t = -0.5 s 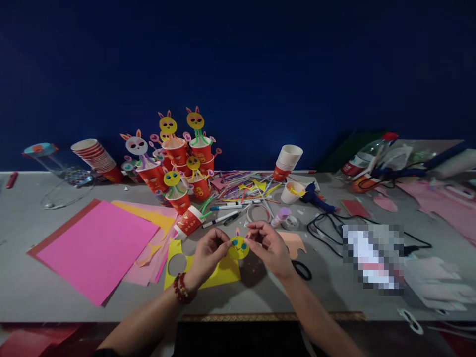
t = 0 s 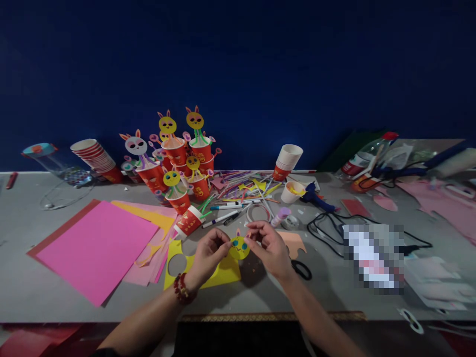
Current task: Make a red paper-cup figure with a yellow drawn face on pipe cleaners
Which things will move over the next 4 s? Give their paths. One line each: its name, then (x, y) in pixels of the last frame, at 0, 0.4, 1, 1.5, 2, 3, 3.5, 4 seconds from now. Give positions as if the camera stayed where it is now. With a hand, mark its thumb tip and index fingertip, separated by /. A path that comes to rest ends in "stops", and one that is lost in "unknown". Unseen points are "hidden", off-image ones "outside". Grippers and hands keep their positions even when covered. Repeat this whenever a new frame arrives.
yellow paper bunny face: (239, 248) (239, 247) (239, 245) (242, 240) (246, 248) (254, 248) (254, 246) (250, 246)
blue hot glue gun: (315, 197) (315, 197) (315, 197) (315, 197) (315, 197) (309, 191) (319, 188) (358, 227)
left hand: (233, 240)/(227, 244) (232, 240)/(227, 244) (232, 238)/(227, 242) (235, 240)/(232, 237) (250, 259)/(249, 244) (251, 242)/(257, 241) (251, 242)/(257, 242) (240, 242)/(256, 239)
right hand: (246, 237)/(248, 228) (245, 239)/(247, 228) (250, 238)/(249, 234) (247, 246)/(253, 255) (241, 263)/(244, 265) (315, 199)/(316, 191) (325, 192)/(323, 188) (324, 238)/(312, 235)

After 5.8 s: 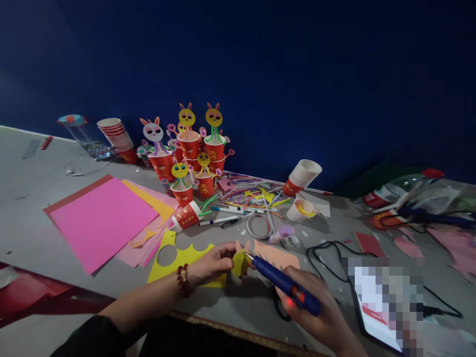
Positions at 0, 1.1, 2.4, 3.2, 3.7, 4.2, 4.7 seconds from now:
blue hot glue gun: (286, 285) (288, 286) (282, 287) (342, 295) (327, 219) (322, 219) (328, 222)
left hand: (232, 264)/(239, 264) (231, 265)/(240, 263) (232, 266)/(243, 262) (229, 255)/(244, 249) (234, 257)/(246, 251) stops
right hand: (280, 290)/(283, 287) (281, 292)/(282, 286) (278, 292)/(279, 290) (317, 295)/(304, 299) (325, 221)/(330, 222) (321, 227)/(327, 215) (334, 226)/(344, 221)

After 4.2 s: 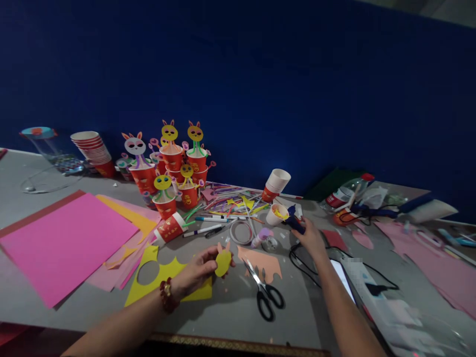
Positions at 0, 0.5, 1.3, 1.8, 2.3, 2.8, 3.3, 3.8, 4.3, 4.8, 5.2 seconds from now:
yellow paper bunny face: (222, 262) (223, 262) (234, 255) (229, 258) (228, 260) (230, 259) (235, 257) (236, 258) (245, 257) (251, 259) (249, 261)
red paper cup with green stems: (170, 228) (170, 228) (170, 228) (170, 228) (170, 228) (170, 228) (171, 227) (177, 230) (190, 256) (203, 274) (209, 294)
left hand: (217, 264)/(230, 257) (218, 265)/(228, 257) (223, 253)/(221, 254) (221, 252)/(216, 256) (221, 252)/(217, 257) (204, 240)/(201, 249) (172, 227)/(165, 211) (178, 238)/(173, 213) (194, 264)/(187, 241) (209, 282)/(201, 248) (214, 290)/(210, 259)
right hand: (295, 227)/(299, 217) (304, 225)/(311, 219) (242, 260)/(242, 267) (237, 259)/(239, 264) (236, 261)/(239, 267) (238, 260)/(240, 267) (243, 259)/(245, 267) (244, 260)/(245, 267) (253, 261)/(254, 265) (259, 263)/(261, 268) (256, 262)/(258, 258)

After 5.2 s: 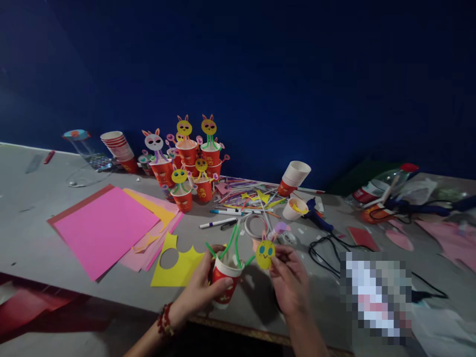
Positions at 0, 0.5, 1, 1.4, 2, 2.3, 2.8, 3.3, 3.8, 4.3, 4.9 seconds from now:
yellow paper bunny face: (266, 254) (264, 250) (258, 251) (259, 247) (261, 248) (266, 241) (262, 230) (265, 224) (251, 232) stops
red paper cup with green stems: (225, 282) (229, 281) (239, 288) (247, 297) (239, 287) stops
left hand: (230, 278)/(226, 249) (235, 290)/(229, 253) (240, 297)/(237, 259) (226, 257)/(231, 246) (238, 247)/(240, 248) (241, 249)/(245, 246) (245, 247)/(247, 246) (247, 246)/(245, 244) (245, 244)/(249, 242) (249, 246)/(250, 243) (250, 244)/(252, 241)
right hand: (272, 255)/(275, 251) (269, 257)/(272, 258) (266, 254)/(266, 258) (267, 251)/(268, 259) (267, 251)/(269, 256) (274, 243)/(276, 247) (270, 235)/(274, 238) (273, 227)/(279, 222) (260, 236)/(264, 230) (257, 236)/(262, 232) (256, 236)/(261, 233)

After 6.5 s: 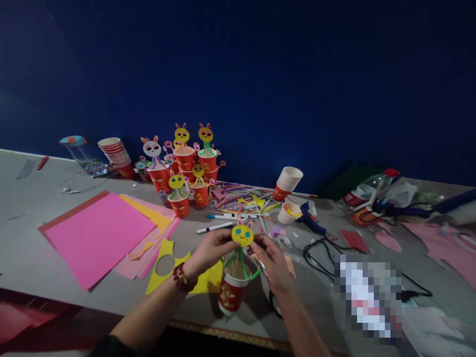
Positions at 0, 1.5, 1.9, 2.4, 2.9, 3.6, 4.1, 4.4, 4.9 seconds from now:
yellow paper bunny face: (242, 235) (249, 255) (244, 255) stops
red paper cup with green stems: (232, 291) (219, 275) (216, 280) (213, 286) (214, 287) (223, 286) (228, 289) (231, 293) (228, 298)
purple glue stick: (274, 232) (274, 232) (274, 232) (274, 232) (284, 237) (264, 255) (244, 250) stops
left hand: (244, 243)/(246, 243) (221, 230)/(220, 229) (218, 236)/(216, 233) (224, 241)/(219, 241) (225, 240)/(220, 241) (231, 246)/(232, 245) (238, 250)/(242, 251) (237, 251)/(243, 251) (234, 253)/(241, 252)
right hand: (250, 243)/(247, 241) (256, 253)/(255, 260) (246, 263)/(245, 259) (271, 236)/(274, 233) (279, 237)/(278, 239) (261, 261)/(262, 246) (253, 260)/(245, 244) stops

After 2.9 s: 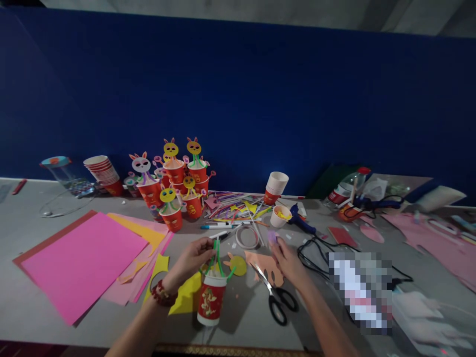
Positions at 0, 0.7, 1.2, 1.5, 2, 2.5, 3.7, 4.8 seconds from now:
red paper cup with green stems: (212, 299) (221, 298) (226, 300) (228, 303) (226, 309) (226, 315) (222, 312) (223, 309)
purple glue stick: (273, 239) (254, 258) (234, 255) (233, 255) (233, 255) (239, 255) (264, 230) (270, 223)
left hand: (220, 249)/(215, 251) (226, 255)/(227, 254) (233, 258)/(236, 258) (232, 258)/(237, 258) (229, 262)/(236, 259) (232, 262)/(235, 260) (223, 259)/(223, 257) (225, 258)/(224, 256)
right hand: (272, 240)/(272, 242) (256, 267)/(256, 251) (248, 266)/(239, 251) (249, 265)/(239, 252) (248, 262)/(239, 250) (247, 263)/(237, 251) (268, 234)/(275, 230) (274, 222)/(275, 215)

